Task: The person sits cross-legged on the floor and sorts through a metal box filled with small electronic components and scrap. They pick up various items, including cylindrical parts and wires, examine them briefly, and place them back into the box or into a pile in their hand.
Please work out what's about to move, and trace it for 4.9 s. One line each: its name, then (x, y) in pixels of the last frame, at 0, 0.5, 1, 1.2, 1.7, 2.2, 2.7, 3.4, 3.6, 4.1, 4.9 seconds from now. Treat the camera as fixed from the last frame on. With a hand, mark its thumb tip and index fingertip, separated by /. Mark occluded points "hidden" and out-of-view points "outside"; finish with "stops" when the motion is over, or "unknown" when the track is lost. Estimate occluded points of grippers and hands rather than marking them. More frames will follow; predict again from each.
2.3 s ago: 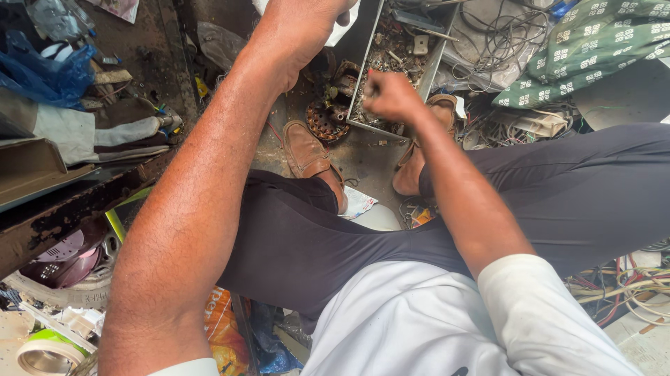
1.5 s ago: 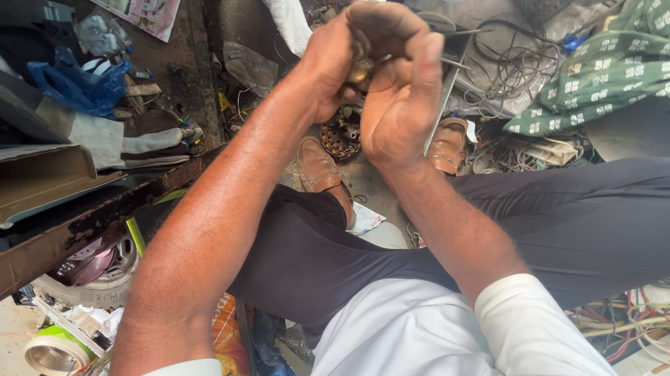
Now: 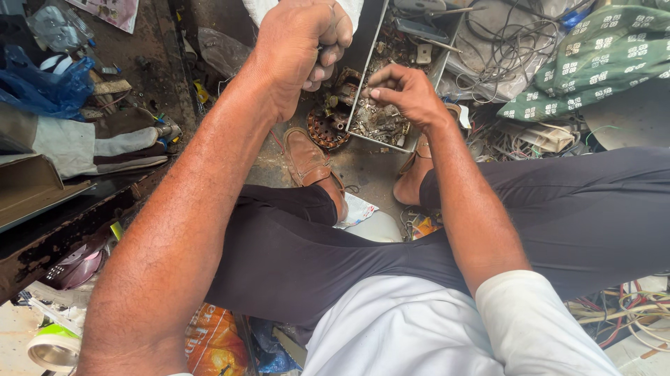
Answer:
small silvery metal connectors: hidden (386, 75) hidden hidden hidden hidden hidden hidden hidden hidden (403, 71)
left hand: (328, 36)/(342, 40) (332, 33)/(343, 38) (339, 30)/(342, 42) (336, 31)/(342, 42) (335, 30)/(342, 42) (332, 39)/(344, 47) (332, 41)/(345, 52) (330, 44)/(343, 57) (330, 45)/(344, 60) (329, 45)/(342, 63) (338, 40)/(348, 56)
right hand: (374, 92)/(371, 83) (392, 76)/(387, 68) (363, 108)/(363, 95) (363, 107)/(363, 94) (390, 79)/(382, 81) (376, 121)/(374, 111) (385, 113)/(372, 103) (374, 90)/(374, 93) (370, 124)/(375, 119) (373, 125)/(380, 115) (411, 70)/(391, 73)

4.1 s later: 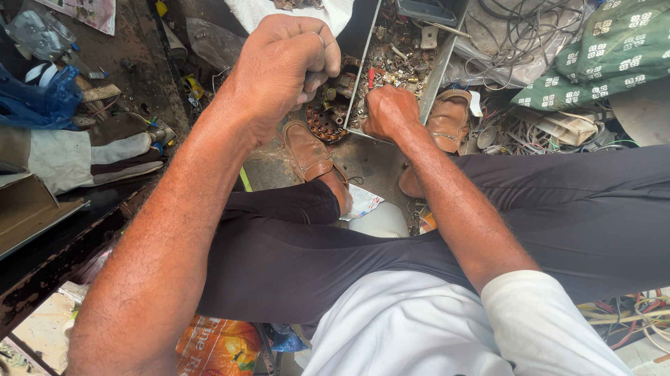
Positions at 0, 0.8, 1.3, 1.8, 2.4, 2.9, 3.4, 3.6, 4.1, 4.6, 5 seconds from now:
handful of brass scrap pieces: hidden hidden (354, 80) (382, 63) (402, 55) hidden hidden hidden hidden hidden hidden
small silvery metal connectors: hidden (403, 70) (408, 89) hidden hidden hidden hidden hidden hidden hidden hidden
left hand: (317, 60)/(332, 78) (327, 53)/(339, 70) (336, 28)/(374, 40) (343, 82)/(414, 23) (283, 51)/outside (334, 22)/outside (323, 24)/(324, 17) (330, 42)/(323, 20) (335, 49)/(325, 25) (342, 46)/(327, 35) (339, 51)/(314, 61)
right hand: (374, 123)/(381, 112) (412, 70)/(390, 73) (469, 73)/(402, 48) (434, 24)/(402, 11) (449, 29)/outside unknown

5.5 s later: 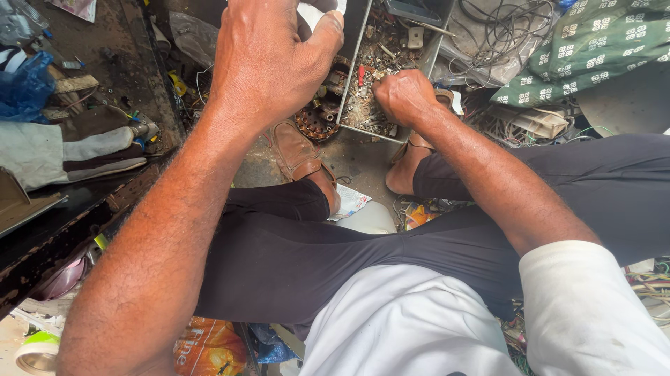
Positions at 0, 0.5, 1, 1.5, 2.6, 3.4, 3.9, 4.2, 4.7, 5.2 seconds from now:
left hand: (329, 22)/(318, 6) (331, 25)/(313, 16) (324, 13)/(358, 35) outside/(319, 25) (337, 10)/(332, 28) (339, 10)/(332, 21) (339, 12)/(333, 32) (332, 3)/(334, 36) outside/(343, 27) (325, 29)/(349, 28)
right hand: (392, 99)/(391, 97) (378, 83)/(378, 75) (330, 84)/(337, 52) (425, 67)/(412, 65) (401, 84)/(400, 80) (394, 87)/(397, 86) (393, 90)/(395, 89) (393, 82)/(396, 80) (338, 39)/(337, 25) (391, 43)/(387, 35)

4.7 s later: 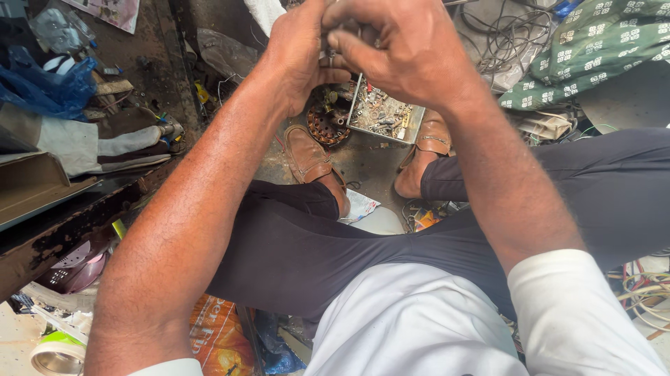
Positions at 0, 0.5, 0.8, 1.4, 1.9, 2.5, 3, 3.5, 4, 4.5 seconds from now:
left hand: outside/(349, 32) (333, 33)/(355, 33) (339, 26)/(355, 26) (330, 10)/(352, 32) (334, 7)/(361, 49) (336, 55)/(355, 42) (329, 51)/(349, 40) (329, 46)/(346, 44) (328, 46)/(343, 45) (335, 41)/(349, 43)
right hand: (344, 37)/(343, 25) (394, 50)/(390, 43) (380, 109)/(368, 104) (381, 93)/(381, 89) (397, 32)/(399, 25) (410, 100)/(392, 93) (406, 115)/(396, 110) (393, 120)/(384, 115) (396, 79)/(397, 83) (390, 110)/(394, 102)

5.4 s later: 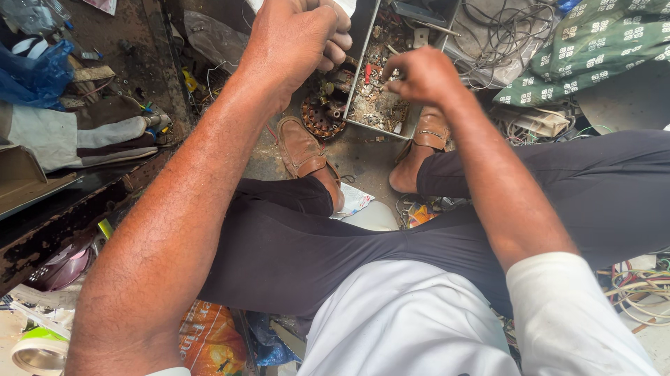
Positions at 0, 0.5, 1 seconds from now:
left hand: (338, 20)/(344, 26) (333, 29)/(340, 39) (320, 31)/(338, 41)
right hand: (389, 85)/(388, 75) (380, 97)/(372, 94) (388, 99)/(378, 94)

